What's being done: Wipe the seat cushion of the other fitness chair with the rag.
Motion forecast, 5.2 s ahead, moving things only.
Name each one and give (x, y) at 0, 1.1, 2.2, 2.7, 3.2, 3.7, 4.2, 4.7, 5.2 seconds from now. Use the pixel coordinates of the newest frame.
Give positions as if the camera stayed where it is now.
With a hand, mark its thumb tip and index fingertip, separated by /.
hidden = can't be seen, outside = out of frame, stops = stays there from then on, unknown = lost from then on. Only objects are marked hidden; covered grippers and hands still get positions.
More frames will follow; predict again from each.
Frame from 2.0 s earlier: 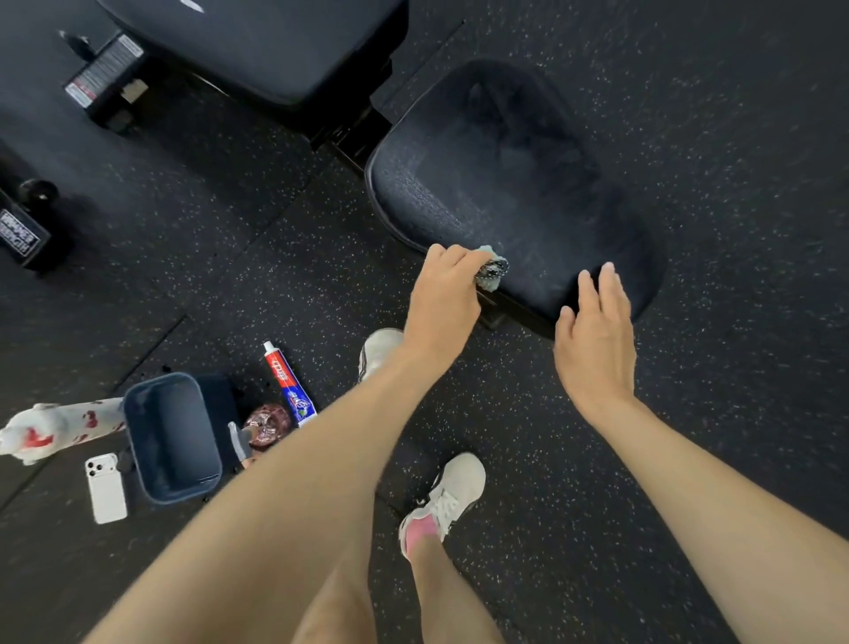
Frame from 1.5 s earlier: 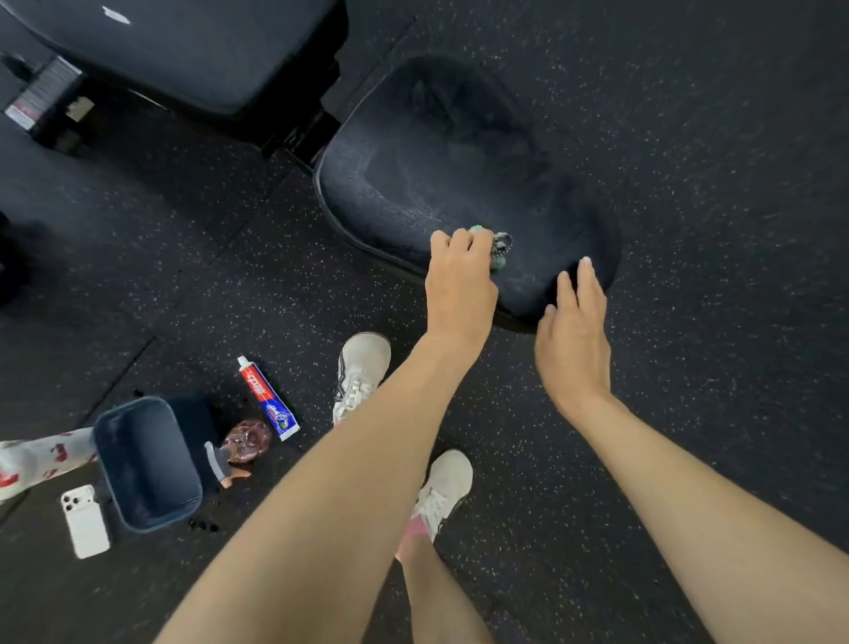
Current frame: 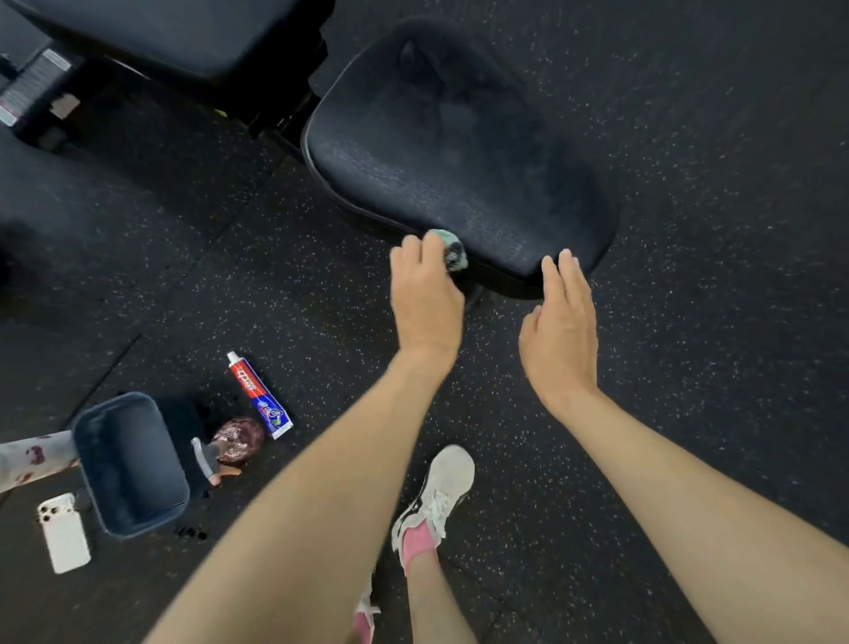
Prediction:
small green-grey rag: (450, 251) (481, 282) (424, 253) (412, 244) (396, 253) (433, 270) (482, 295) (554, 321) (465, 274)
left hand: (433, 286)/(440, 261) (452, 285)/(471, 267) (410, 270)/(414, 248) (405, 265)/(404, 242) (390, 273)/(386, 245) (414, 285)/(425, 260) (465, 305)/(472, 284) (519, 320)/(542, 301) (446, 284)/(457, 259)
right hand: (546, 311)/(555, 256) (554, 316)/(547, 261) (482, 276)/(535, 257) (523, 274)/(538, 256) (518, 279)/(544, 258) (514, 284)/(541, 259) (525, 291)/(578, 260) (573, 303)/(624, 264) (500, 291)/(500, 250)

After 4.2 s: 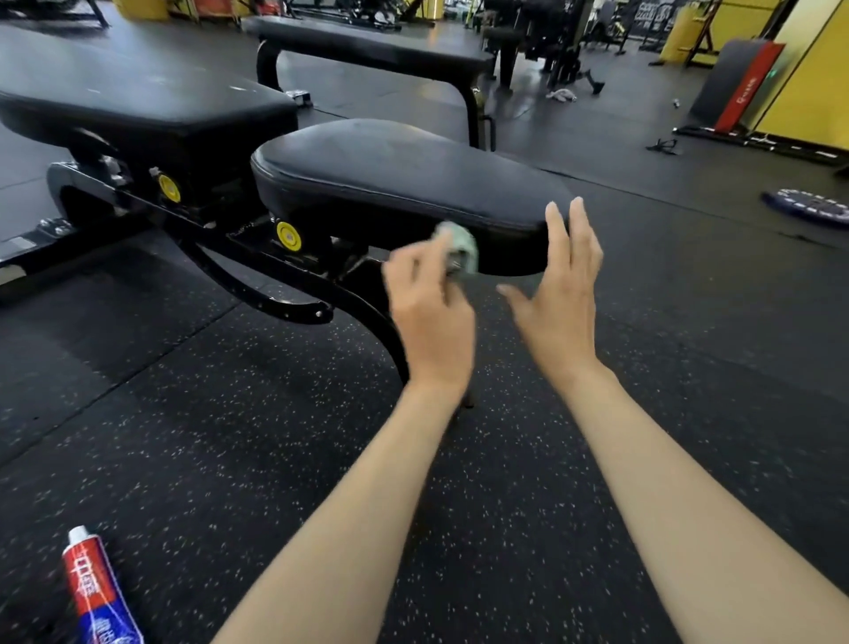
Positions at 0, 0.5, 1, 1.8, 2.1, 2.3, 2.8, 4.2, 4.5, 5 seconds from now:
small green-grey rag: (458, 251) (553, 275) (432, 239) (294, 207) (292, 205) (258, 198) (241, 177) (224, 214) (257, 206) (225, 191)
left hand: (439, 276)/(443, 236) (510, 290)/(530, 254) (412, 261)/(421, 218) (281, 234)/(276, 188) (283, 242)/(281, 193) (247, 226)/(248, 182) (232, 202)/(239, 162) (217, 246)/(211, 200) (247, 234)/(249, 189) (220, 212)/(214, 175)
right hand: (507, 285)/(552, 208) (566, 274)/(601, 205) (478, 246)/(467, 199) (369, 245)/(358, 173) (345, 241)/(356, 177) (300, 212)/(317, 130) (286, 217)/(296, 152) (323, 240)/(299, 150) (316, 237)/(296, 149) (316, 237)/(298, 150)

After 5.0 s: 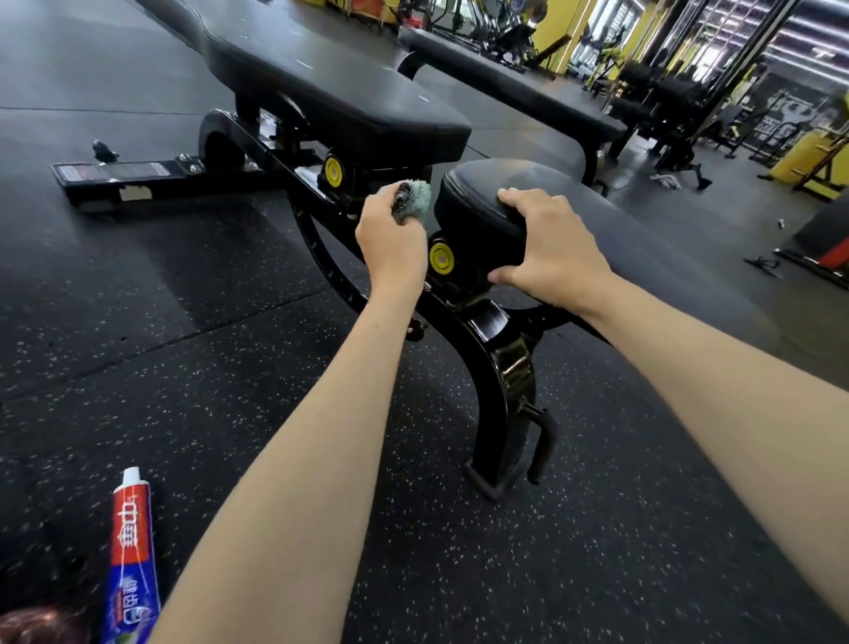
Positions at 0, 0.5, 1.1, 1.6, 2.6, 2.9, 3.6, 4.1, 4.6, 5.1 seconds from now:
small green-grey rag: (413, 202) (546, 288) (626, 284) (617, 289) (779, 351) (821, 367) (737, 427) (751, 402) (766, 378) (739, 419)
left hand: (401, 220)/(408, 183) (511, 293)/(545, 264) (580, 298)/(613, 275) (581, 303)/(619, 265) (750, 397)/(718, 410) (789, 361)/(797, 357) (751, 408)/(743, 406) (709, 389)/(716, 403) (799, 369)/(784, 361) (772, 407)/(746, 405)
right hand: (486, 276)/(501, 186) (552, 278)/(583, 203) (635, 345)/(698, 298) (697, 400)/(805, 383) (784, 427)/(726, 391) (819, 431)/(729, 390) (813, 450)/(726, 398) (754, 435)/(687, 386) (760, 442)/(692, 387) (791, 451)/(709, 398)

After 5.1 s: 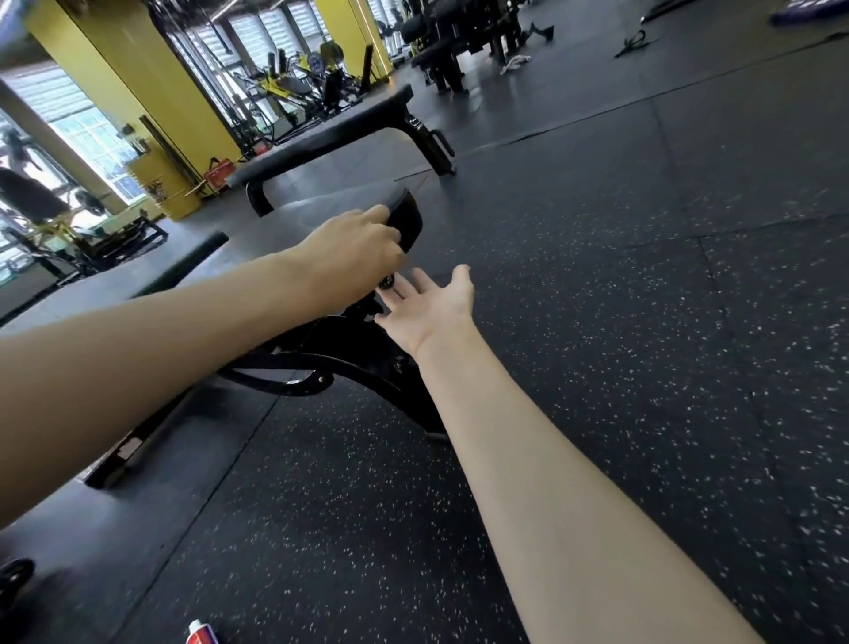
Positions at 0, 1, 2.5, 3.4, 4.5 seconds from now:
small green-grey rag: (386, 280) (420, 279) (333, 131) (211, 243) (210, 289)
left hand: (385, 258)/(389, 266) (391, 317)/(411, 303) (313, 139)/(320, 142) (202, 242)/(198, 254) (195, 291)/(202, 305)
right hand: (455, 260)/(408, 271) (424, 290)/(425, 298) (377, 121)/(376, 139) (255, 203)/(267, 206) (229, 258)/(253, 262)

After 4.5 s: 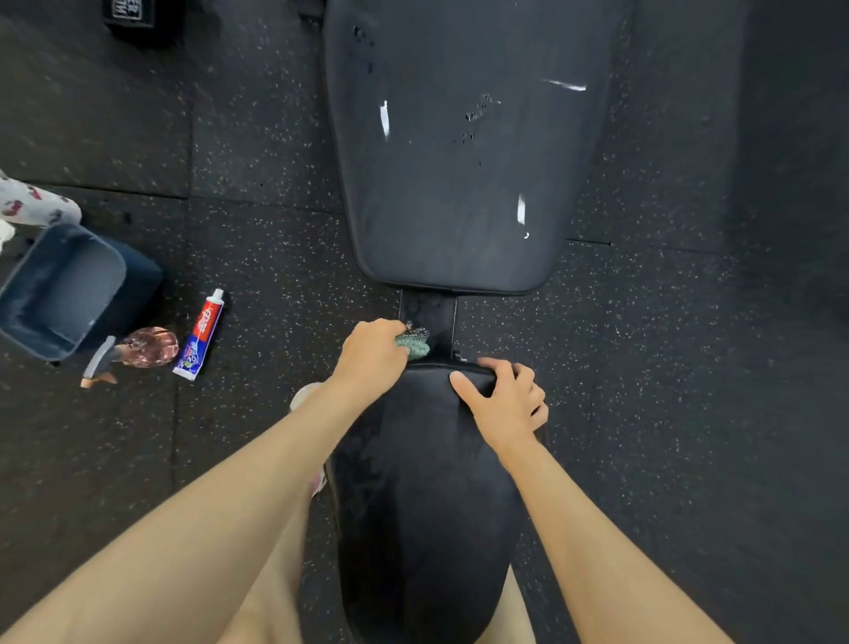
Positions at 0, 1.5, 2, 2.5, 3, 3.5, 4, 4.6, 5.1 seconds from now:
small green-grey rag: (414, 344) (394, 347) (348, 361) (352, 354) (426, 346) (498, 337) (522, 362) (541, 372) hidden
left hand: (399, 342)/(401, 325) (386, 348)/(388, 328) (337, 367)/(327, 355) (335, 361)/(337, 343) (474, 348)/(469, 338) (496, 336)/(497, 323) (504, 359)/(509, 345) (529, 368)/(528, 361) (553, 409)/(556, 395)
right hand: (455, 370)/(479, 360) (452, 371)/(473, 356) (454, 370)/(474, 355) (453, 369)/(498, 342) (499, 362)/(538, 334) (556, 407)/(564, 369) (562, 432)/(554, 399) (578, 432)/(561, 410) (579, 406)/(557, 387)

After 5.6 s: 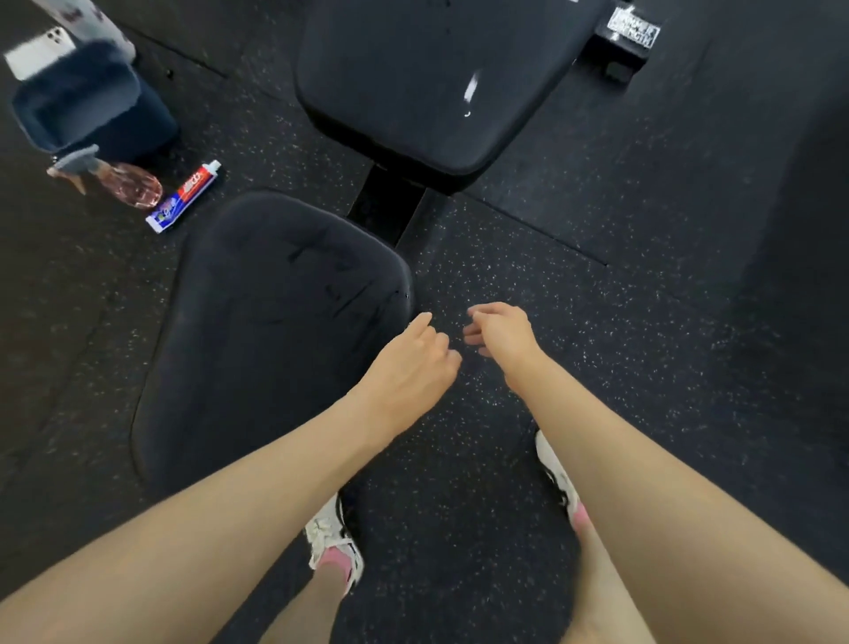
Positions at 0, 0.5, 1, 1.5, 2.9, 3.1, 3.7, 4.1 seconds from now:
small green-grey rag: hidden hidden (385, 414) (366, 397) (358, 453) (328, 442) (251, 558) (316, 474)
left hand: (429, 377)/(425, 374) (460, 310)/(449, 309) (395, 436)/(375, 431) (350, 431)/(359, 432) (360, 482)/(361, 467) (332, 466)/(340, 452) (262, 559)/(240, 568) (331, 469)/(319, 478)
right hand: (479, 318)/(465, 313) (518, 314)/(503, 316) (453, 327)/(442, 329) (455, 364)/(443, 370) (421, 402)/(413, 348) (390, 398)/(363, 362) (380, 352)/(361, 355) (383, 351)/(361, 361)

